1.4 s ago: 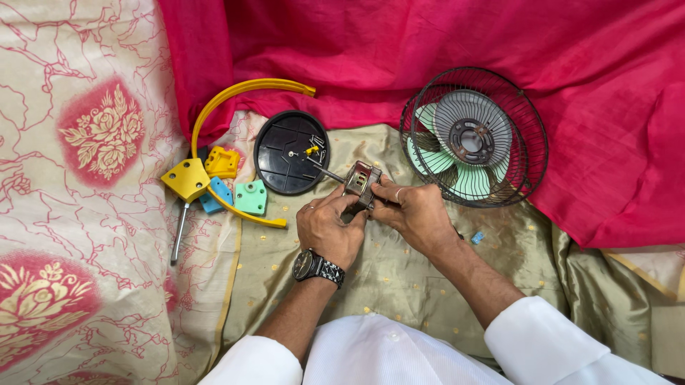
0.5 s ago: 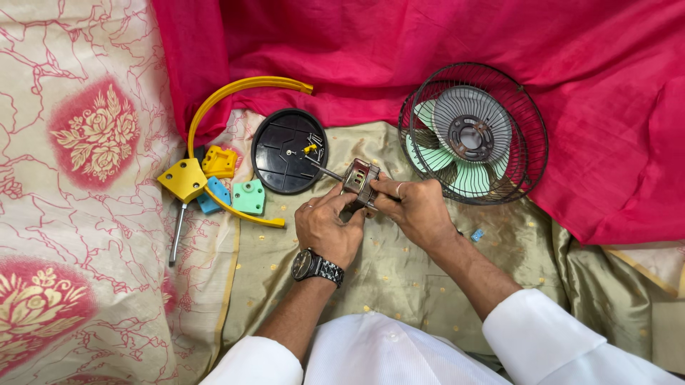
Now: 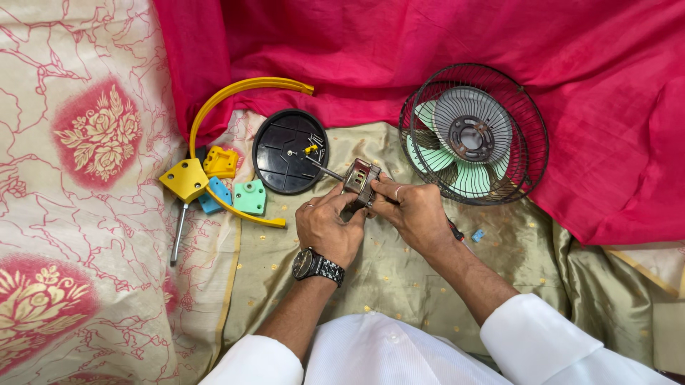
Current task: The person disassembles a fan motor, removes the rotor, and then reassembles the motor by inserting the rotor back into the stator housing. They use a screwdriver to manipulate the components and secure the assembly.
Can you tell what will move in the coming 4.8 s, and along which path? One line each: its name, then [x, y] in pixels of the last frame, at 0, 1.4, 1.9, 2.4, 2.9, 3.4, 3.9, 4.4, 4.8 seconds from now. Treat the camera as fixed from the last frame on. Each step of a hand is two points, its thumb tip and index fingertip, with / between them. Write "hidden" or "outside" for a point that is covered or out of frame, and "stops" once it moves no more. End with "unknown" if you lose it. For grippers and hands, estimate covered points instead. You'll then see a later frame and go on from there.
right hand: [371, 199]/[372, 178] [375, 204]/[370, 203] [379, 202]/[377, 207] [374, 204]/[374, 208] [373, 203]/[380, 173] [376, 203]/[381, 179] stops

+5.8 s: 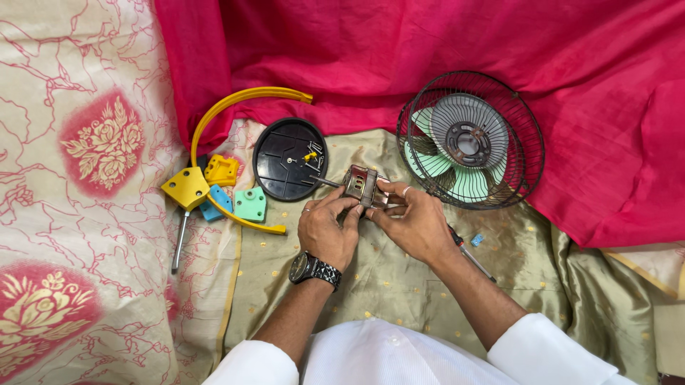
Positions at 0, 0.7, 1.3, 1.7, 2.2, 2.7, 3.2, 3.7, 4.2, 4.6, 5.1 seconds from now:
metal fan motor with shaft: [365, 187] [370, 189] [376, 227] [384, 246] [361, 195] [359, 192] [359, 196] [356, 198] stops
left hand: [357, 209]/[355, 202] [348, 179]/[309, 175] [358, 216]/[367, 201] [365, 238]/[390, 199] [371, 204]/[355, 162] [375, 208]/[356, 153] [375, 217]/[359, 156] [380, 218]/[360, 154] [379, 214]/[358, 156] [380, 217]/[361, 154] [378, 220]/[362, 160]
right hand: [371, 217]/[382, 184] [359, 218]/[377, 167] [390, 259]/[364, 187] [425, 272]/[367, 207] [394, 192]/[385, 156] [400, 179]/[388, 160] [399, 186]/[392, 173] [398, 186]/[391, 177] [399, 185]/[390, 174] [408, 189]/[399, 177] [404, 190]/[397, 179]

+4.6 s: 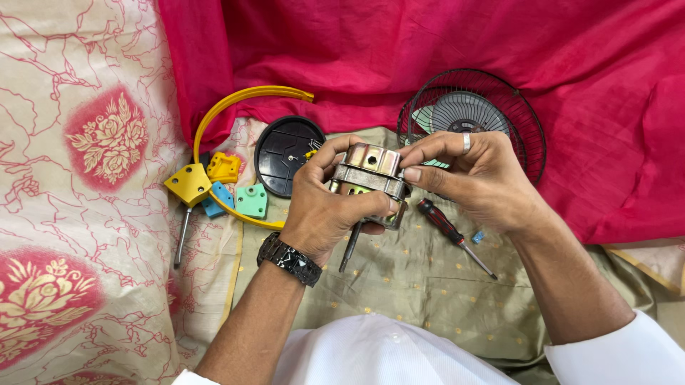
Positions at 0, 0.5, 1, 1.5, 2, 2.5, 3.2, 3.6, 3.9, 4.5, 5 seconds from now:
metal fan motor with shaft: [368, 185] [369, 190] [370, 187] [372, 187] [372, 188] [363, 201] [355, 227] [356, 227] [356, 227] [355, 225] [350, 221]
small silver bolt: [400, 172] [400, 178] [403, 177] [399, 171] [399, 171] [390, 186] [376, 214] [377, 211] [377, 211] [377, 211] [409, 203]
left hand: [391, 203]/[372, 144] [389, 206]/[373, 151] [388, 207]/[373, 145] [387, 203]/[370, 147] [387, 203]/[371, 150] [378, 212]/[362, 168] [368, 235]/[352, 200] [371, 234]/[352, 199] [372, 235]/[355, 200] [369, 231]/[353, 199] [364, 224]/[346, 197]
right hand: [417, 178]/[409, 166] [414, 179]/[407, 169] [421, 179]/[411, 166] [426, 183]/[405, 164] [416, 172]/[405, 161] [409, 187]/[395, 175] [384, 218]/[378, 209] [386, 215]/[381, 210] [385, 215]/[381, 210] [386, 215]/[380, 208] [415, 196]/[405, 192]

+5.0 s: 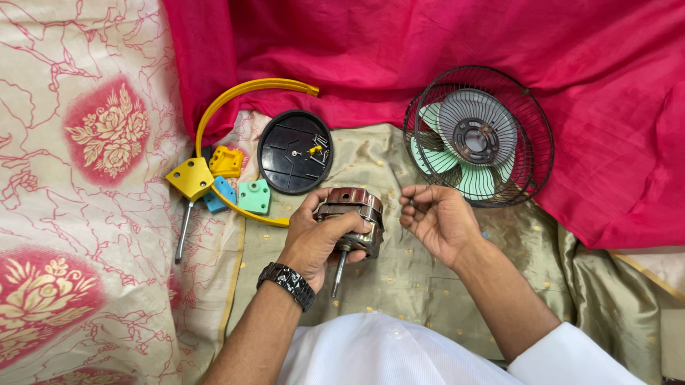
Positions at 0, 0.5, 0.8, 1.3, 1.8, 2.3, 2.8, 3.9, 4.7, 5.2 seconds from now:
metal fan motor with shaft: [350, 219] [348, 214] [353, 217] [343, 207] [339, 193] [334, 184] [334, 185] [306, 219] [318, 211] [341, 209]
small silver bolt: [411, 201] [364, 212] [365, 210] [357, 206] [357, 202] [365, 194] [370, 207] [311, 154] [363, 181] [408, 205]
left hand: [365, 224]/[346, 194] [355, 210]/[341, 190] [350, 207]/[347, 194] [348, 201]/[331, 182] [348, 191]/[327, 170] [354, 184]/[317, 159] [346, 179]/[314, 162] [303, 214]/[286, 201] [309, 197]/[301, 193] [315, 188]/[344, 186]
right hand: [417, 194]/[407, 189] [369, 218]/[370, 192] [370, 217]/[369, 195] [365, 212]/[370, 190] [364, 210]/[368, 180] [368, 194]/[367, 192] [362, 219]/[361, 222] [315, 162]/[320, 157] [355, 148]/[356, 152] [412, 190]/[422, 205]

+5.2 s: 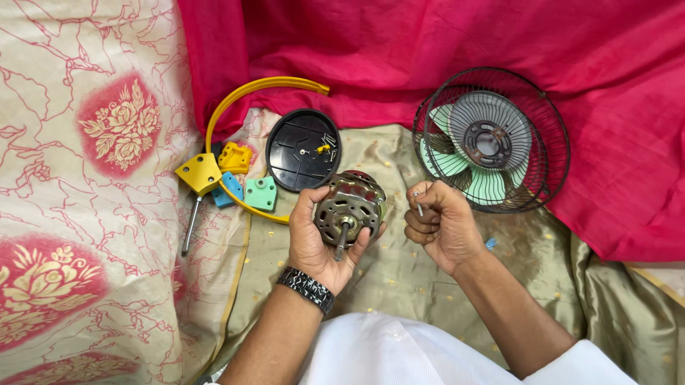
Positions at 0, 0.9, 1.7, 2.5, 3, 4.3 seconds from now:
metal fan motor with shaft: [350, 210] [380, 239] [377, 240] [377, 191] [364, 218] [364, 231]
small silver bolt: [418, 207] [387, 172] [398, 203] [411, 161] hidden [382, 202]
left hand: [325, 187]/[355, 186] [399, 230]/[392, 238] [388, 224]/[379, 240] [408, 212]/[363, 167] [353, 218]/[362, 202] [374, 228]/[369, 199]
right hand: [423, 193]/[433, 208] [394, 176]/[392, 178] [412, 203]/[400, 201] [432, 150]/[417, 164] [422, 216]/[411, 210] [394, 204]/[385, 192]

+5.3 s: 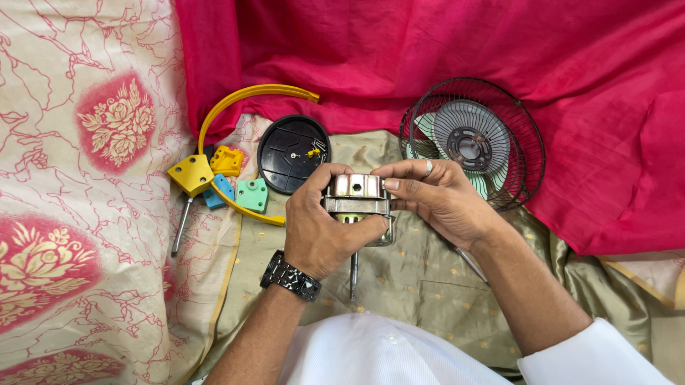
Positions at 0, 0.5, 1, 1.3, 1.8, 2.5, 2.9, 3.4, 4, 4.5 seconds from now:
metal fan motor with shaft: [358, 209] [351, 219] [345, 234] [342, 234] stops
left hand: [382, 217]/[353, 179] [371, 225]/[343, 194] [362, 246]/[339, 215] [356, 246]/[337, 215] [354, 241]/[334, 197] [352, 241]/[334, 207] [353, 239]/[337, 205] [355, 240]/[337, 206] [352, 245]/[311, 199] [351, 246]/[318, 215]
right hand: [393, 183]/[377, 176] [379, 196]/[366, 192] [366, 224]/[351, 214] [362, 221]/[350, 214] [358, 216]/[350, 214] [361, 213]/[355, 215] [365, 215]/[358, 214] [366, 217]/[357, 215] [363, 220]/[359, 217] [366, 223]/[364, 220]

